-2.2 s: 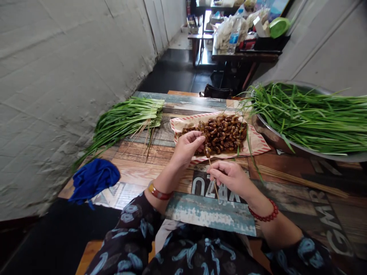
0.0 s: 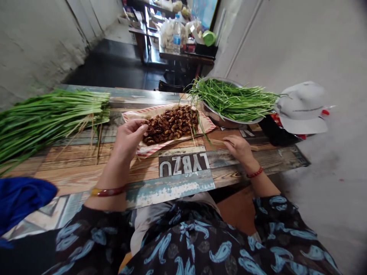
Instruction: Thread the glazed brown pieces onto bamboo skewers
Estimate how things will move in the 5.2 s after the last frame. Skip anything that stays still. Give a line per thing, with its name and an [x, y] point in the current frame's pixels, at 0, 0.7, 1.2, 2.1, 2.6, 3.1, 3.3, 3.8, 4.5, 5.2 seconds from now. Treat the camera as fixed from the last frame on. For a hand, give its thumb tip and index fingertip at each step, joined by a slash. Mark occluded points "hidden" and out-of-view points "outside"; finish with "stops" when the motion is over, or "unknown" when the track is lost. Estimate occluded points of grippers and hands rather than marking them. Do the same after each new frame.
thin bamboo skewer: [221, 142] [211, 140] [185, 149] [181, 151] [174, 140] [167, 141] [164, 145] [169, 143] hidden hidden
bundle of bamboo skewers: [231, 144] [223, 154] [215, 163] hidden hidden [234, 158] stops
left hand: [148, 126]/[148, 124] [160, 136]/[160, 131] [172, 144]/[171, 147] [172, 144]/[170, 150] [141, 130]/[140, 135] [142, 133]/[139, 138] [148, 135]/[146, 140] [150, 142]/[147, 144] [155, 134]/[152, 132] [157, 133]/[158, 130]
right hand: [223, 142]/[221, 140] [211, 143]/[209, 139] [177, 150]/[177, 152] [183, 152]/[184, 156] [206, 154]/[206, 154] [190, 141]/[185, 138] [165, 147]/[162, 149] [168, 144]/[166, 149] [198, 130]/[200, 134] [196, 133]/[197, 138]

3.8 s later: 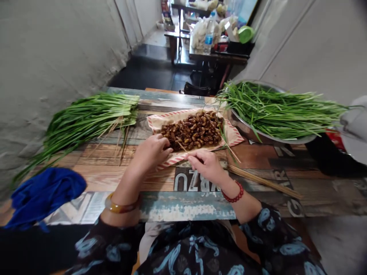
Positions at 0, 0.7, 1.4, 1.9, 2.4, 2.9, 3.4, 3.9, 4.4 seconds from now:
bamboo skewer loaded with glazed pieces: [224, 137] [222, 136] [220, 138] [218, 138] [215, 135] [215, 135] [215, 135] [217, 135] [191, 145]
thin bamboo skewer: [190, 155] hidden hidden hidden [200, 148] [197, 152] hidden hidden hidden
glazed brown piece: hidden [176, 139] [178, 140] [179, 142] [187, 148] [191, 152] [189, 149] [181, 142] [170, 136]
left hand: [172, 148]/[168, 150] [178, 143]/[175, 139] [180, 142]/[181, 139] [179, 145]/[182, 139] [187, 151]/[191, 144] [192, 152]/[192, 152] [192, 152]/[189, 151] [183, 144]/[180, 143] [172, 137]/[170, 137]
right hand: [190, 156]/[186, 161] [224, 142]/[226, 146] [222, 144]/[222, 151] [218, 146]/[220, 151] [195, 157]/[193, 159] [191, 158]/[194, 165] [201, 153]/[199, 159] [217, 142]/[216, 149] [197, 158]/[199, 166]

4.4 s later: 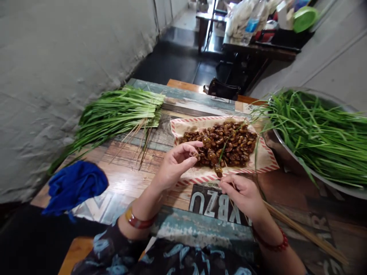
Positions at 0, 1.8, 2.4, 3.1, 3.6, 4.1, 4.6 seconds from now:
bamboo skewer loaded with glazed pieces: [217, 165] [235, 159] stops
glazed brown piece: [197, 156] [194, 153] [206, 160] [209, 163] [209, 164] [210, 165] [212, 168]
left hand: [199, 159]/[196, 157] [194, 153]/[196, 148] [206, 161]/[207, 155] [209, 163]/[211, 158] [210, 164]/[211, 159] [211, 166]/[212, 160] [213, 168]/[215, 163]

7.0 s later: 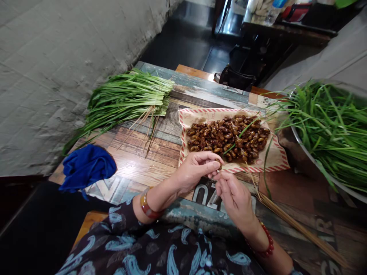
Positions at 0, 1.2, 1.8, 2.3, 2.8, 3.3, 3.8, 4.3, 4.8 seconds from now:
left hand: [223, 165]/[224, 165] [220, 162]/[221, 156] [220, 162]/[222, 158] [220, 161]/[221, 158] [221, 165]/[222, 149] [219, 160]/[219, 157] [220, 163]/[216, 147] [221, 166]/[225, 168] [217, 161]/[222, 156]
right hand: [222, 181]/[215, 182] [221, 183]/[211, 173] [221, 178]/[213, 178] [219, 176]/[213, 177] [220, 174]/[213, 174] [216, 174]/[211, 176] [220, 175]/[214, 176] [219, 178]/[213, 179] [219, 177]/[211, 179]

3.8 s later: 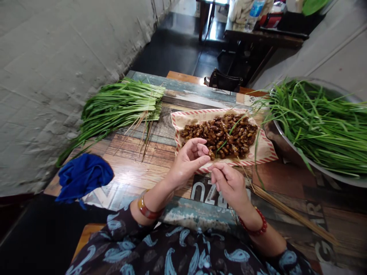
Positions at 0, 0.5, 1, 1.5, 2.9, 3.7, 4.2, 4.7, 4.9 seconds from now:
thin bamboo skewer: [225, 189] [223, 190] [222, 188] [221, 187] [219, 186] [216, 178] stops
glazed brown piece: [210, 155] [210, 158] [208, 157] [210, 157] [204, 150] [203, 147] [203, 147] [202, 148] [204, 150]
left hand: [211, 158]/[207, 144] [211, 160]/[216, 163] [208, 157]/[213, 152] [211, 156]/[213, 159] [208, 153]/[208, 155] [205, 147]/[206, 148] [204, 144]/[206, 144] [203, 144]/[204, 145] [206, 146]/[207, 147]

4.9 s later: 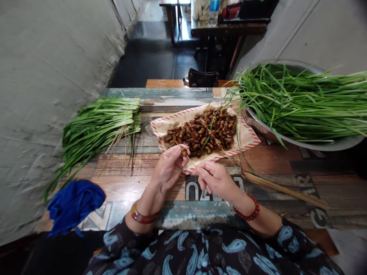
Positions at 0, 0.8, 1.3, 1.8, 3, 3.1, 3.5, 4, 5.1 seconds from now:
thin bamboo skewer: [204, 175] [218, 162] [214, 167] [210, 168] [202, 174] stops
glazed brown piece: [184, 152] [213, 157] [207, 158] [201, 159] [194, 166] [194, 166] [194, 165] [195, 164] [197, 165]
glazed brown piece: hidden hidden hidden [169, 141] [174, 147] [173, 147] [174, 147] [175, 147] [173, 151]
left hand: [184, 149]/[187, 149] [164, 142]/[168, 140] [176, 149]/[183, 141] [173, 144]/[176, 136] [171, 143]/[176, 138] [171, 143]/[176, 138] [172, 143]/[176, 138] [175, 144]/[177, 139] [170, 150]/[176, 144]
right hand: [196, 169]/[193, 176] [215, 163]/[212, 164] [212, 167]/[208, 170] [208, 170]/[204, 172] [202, 177]/[195, 174] [202, 178]/[195, 174] [202, 177]/[194, 173] [202, 176]/[195, 172] [202, 176]/[197, 172]

